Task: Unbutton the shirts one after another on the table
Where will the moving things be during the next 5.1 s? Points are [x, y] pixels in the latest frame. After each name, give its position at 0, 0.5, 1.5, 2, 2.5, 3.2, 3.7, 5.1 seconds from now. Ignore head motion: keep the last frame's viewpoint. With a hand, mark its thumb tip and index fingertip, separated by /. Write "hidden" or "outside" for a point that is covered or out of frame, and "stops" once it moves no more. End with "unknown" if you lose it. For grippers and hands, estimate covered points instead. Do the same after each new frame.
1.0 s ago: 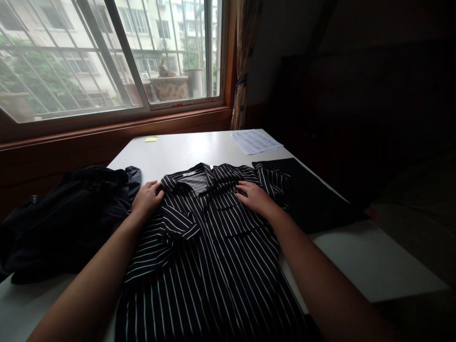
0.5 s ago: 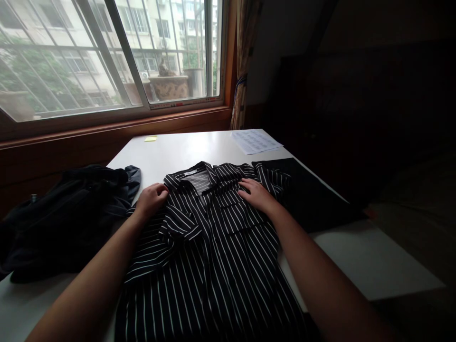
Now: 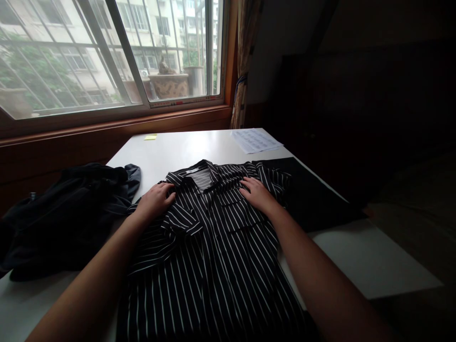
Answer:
left hand: [175, 194]/[175, 187] [172, 194]/[169, 183] [171, 189]/[170, 186] [207, 229]/[208, 231] [211, 229]/[210, 235] [211, 230]/[210, 232] stops
right hand: [241, 189]/[240, 181] [236, 192]/[235, 186] [210, 240]/[217, 236] [216, 231]/[214, 227] [216, 231]/[211, 228] [215, 232]/[212, 230] [214, 230]/[212, 228] [214, 227]/[213, 226]

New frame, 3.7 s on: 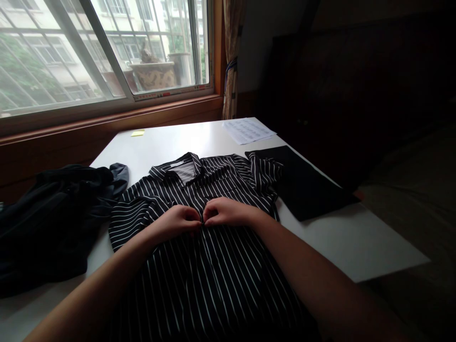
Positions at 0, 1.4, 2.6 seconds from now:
right hand: [207, 226]/[205, 224] [206, 224]/[206, 222] [203, 223]/[198, 212]

